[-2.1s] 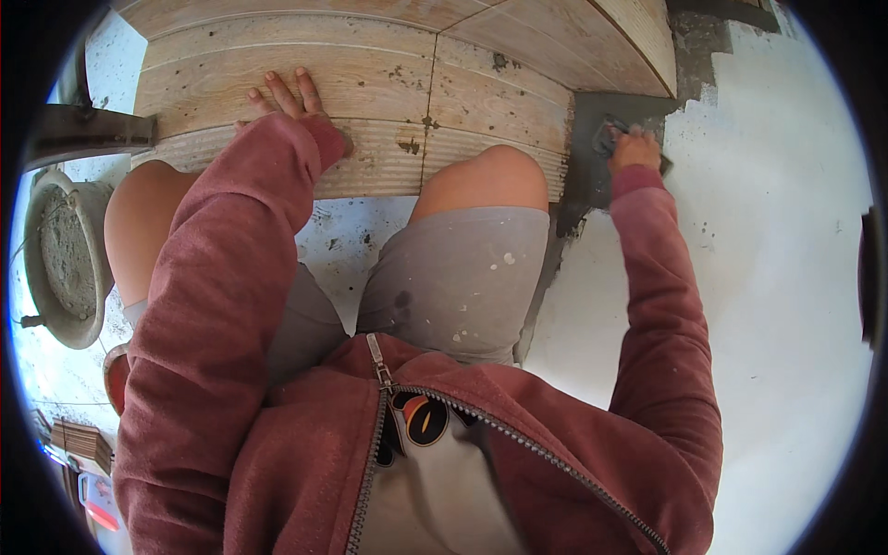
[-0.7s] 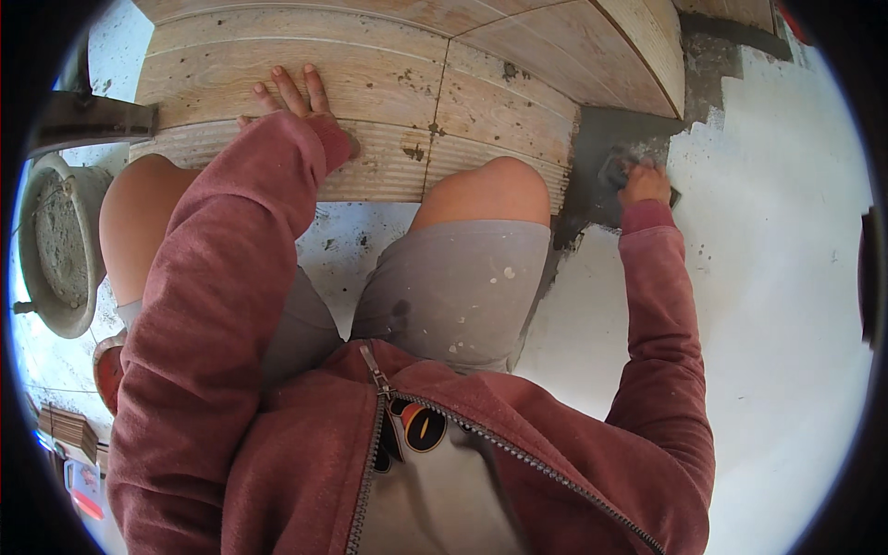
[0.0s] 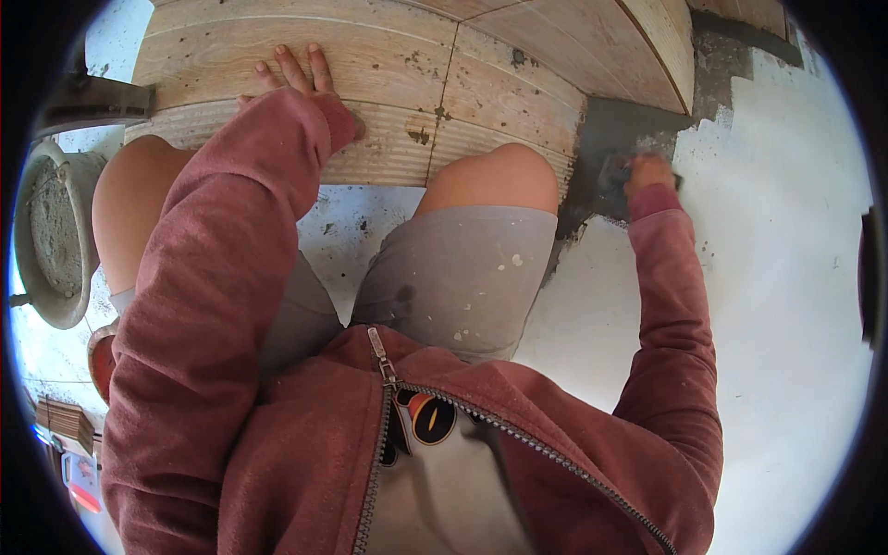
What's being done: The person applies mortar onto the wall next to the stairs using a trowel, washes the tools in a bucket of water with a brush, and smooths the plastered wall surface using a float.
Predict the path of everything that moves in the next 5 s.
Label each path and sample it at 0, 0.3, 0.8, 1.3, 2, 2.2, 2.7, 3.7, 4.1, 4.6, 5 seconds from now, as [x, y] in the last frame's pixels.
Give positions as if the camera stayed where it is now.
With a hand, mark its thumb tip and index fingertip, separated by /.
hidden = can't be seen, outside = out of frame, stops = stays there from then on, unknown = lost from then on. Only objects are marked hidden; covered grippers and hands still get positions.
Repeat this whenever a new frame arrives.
dark gray plastering float: [635, 176] [620, 177] [634, 200] [642, 175] [611, 238] [584, 250] [568, 267] [588, 235] [587, 243] [592, 233] [588, 283]
right hand: [635, 174]/[627, 159] [626, 176]/[612, 153] [626, 202]/[619, 193] [631, 193]/[620, 168] [599, 242]/[591, 220] [576, 246]/[567, 225] [557, 263]/[552, 249] [569, 231]/[566, 224] [575, 241]/[567, 224] [577, 238]/[570, 223] [598, 287]/[595, 268]

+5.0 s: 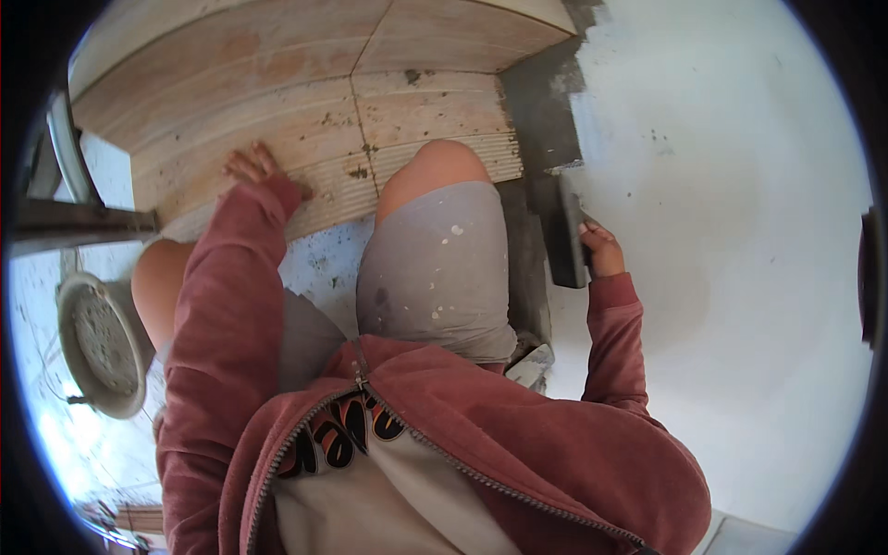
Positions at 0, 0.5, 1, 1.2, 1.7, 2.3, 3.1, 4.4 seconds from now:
dark gray plastering float: [566, 232] [408, 156] [158, 300] [190, 484] [274, 486] [246, 525] [394, 163] [558, 130]
left hand: [308, 194]/[259, 146] [361, 162]/[379, 129] [126, 338]/[115, 275] [182, 491]/[154, 487] [272, 484]/[242, 487] [263, 539]/[256, 529] [361, 162]/[376, 132] [553, 130]/[539, 100]
right hand: [575, 230]/[567, 215] [482, 169]/[463, 134] [430, 181]/[395, 180] [422, 167]/[394, 166] [383, 202]/[373, 194] [381, 208]/[370, 199] [718, 233]/[732, 224] [759, 220]/[776, 217]

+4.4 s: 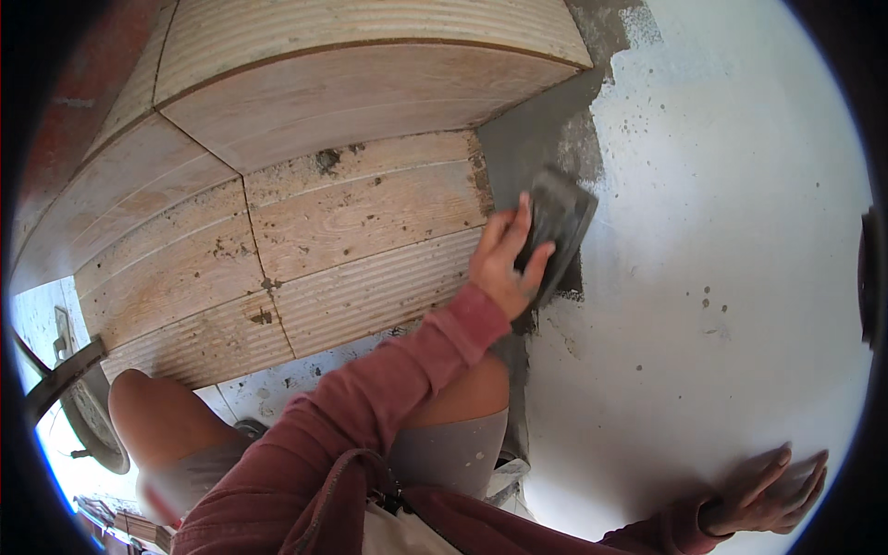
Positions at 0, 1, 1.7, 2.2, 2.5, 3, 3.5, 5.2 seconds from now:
dark gray plastering float: [552, 233] [559, 218] [577, 172] [579, 137] [577, 136] [538, 162] [543, 235] [618, 406]
left hand: [545, 231]/[524, 180] [550, 223]/[537, 170] [564, 186]/[560, 127] [565, 160]/[558, 101] [565, 167]/[556, 109] [537, 179]/[527, 128] [533, 239]/[520, 190] [340, 353]/[330, 277]

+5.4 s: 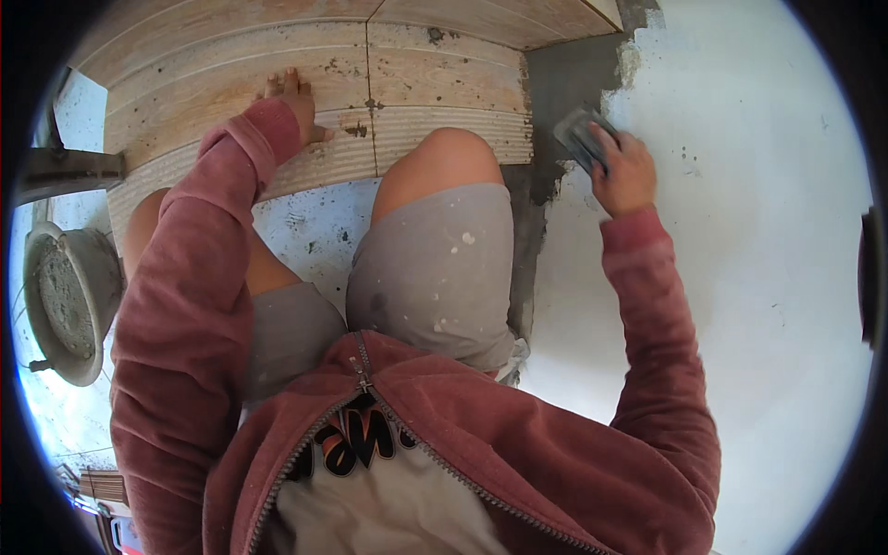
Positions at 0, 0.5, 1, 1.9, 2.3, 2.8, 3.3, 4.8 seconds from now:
dark gray plastering float: [594, 146] [608, 142] [611, 83] [581, 91] [571, 82] [567, 83] [566, 91] [578, 108]
right hand: [610, 162]/[605, 124] [603, 151]/[586, 126] [610, 101]/[587, 76] [588, 105]/[565, 88] [578, 92]/[555, 77] [569, 92]/[546, 80] [577, 103]/[558, 89] [583, 113]/[562, 98]

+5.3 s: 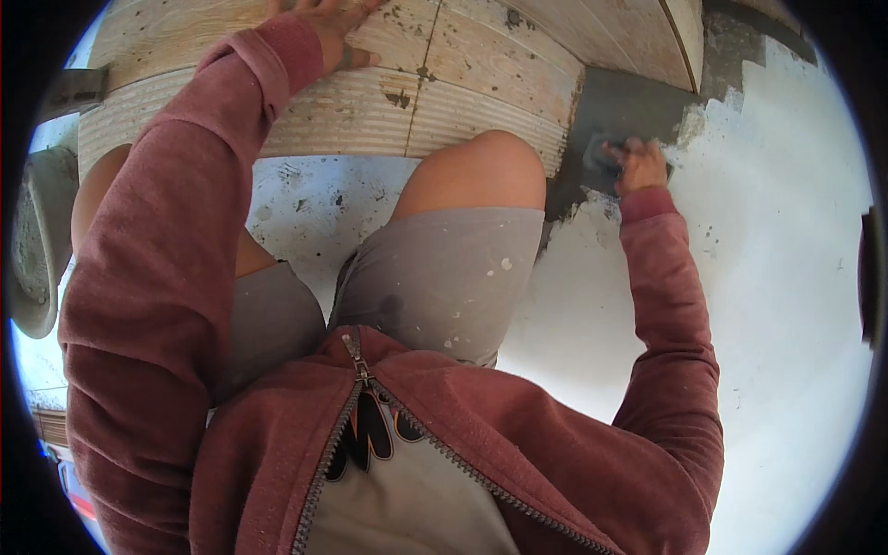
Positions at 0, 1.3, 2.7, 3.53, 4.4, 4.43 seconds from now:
dark gray plastering float: [626, 160] [662, 117] [711, 132] [687, 132] [678, 106] [667, 104]
right hand: [624, 178]/[606, 149] [676, 121]/[654, 103] [706, 152]/[705, 117] [684, 145]/[677, 112] [684, 120]/[660, 96] [678, 121]/[653, 98]

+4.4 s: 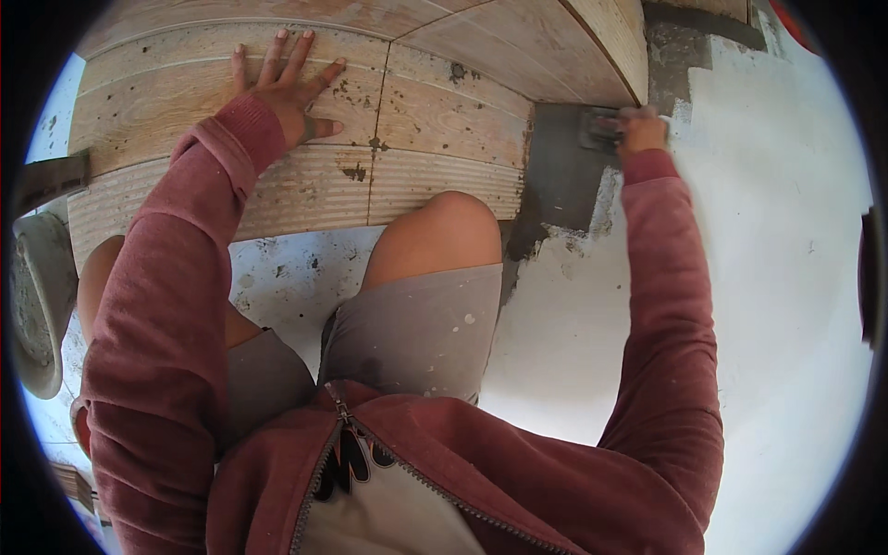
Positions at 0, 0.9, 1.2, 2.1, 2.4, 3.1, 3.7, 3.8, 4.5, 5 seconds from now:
dark gray plastering float: [619, 130] [592, 140] [587, 138] [584, 127] [553, 163] [522, 269] [507, 156] [497, 137] [508, 168] [509, 139]
right hand: [632, 145]/[605, 127] [594, 150]/[577, 139] [593, 149]/[574, 138] [583, 143]/[565, 123] [564, 174]/[553, 168] [513, 304]/[518, 269] [464, 326]/[432, 308] [467, 336]/[439, 316] [485, 385]/[469, 371] [489, 403]/[473, 388]

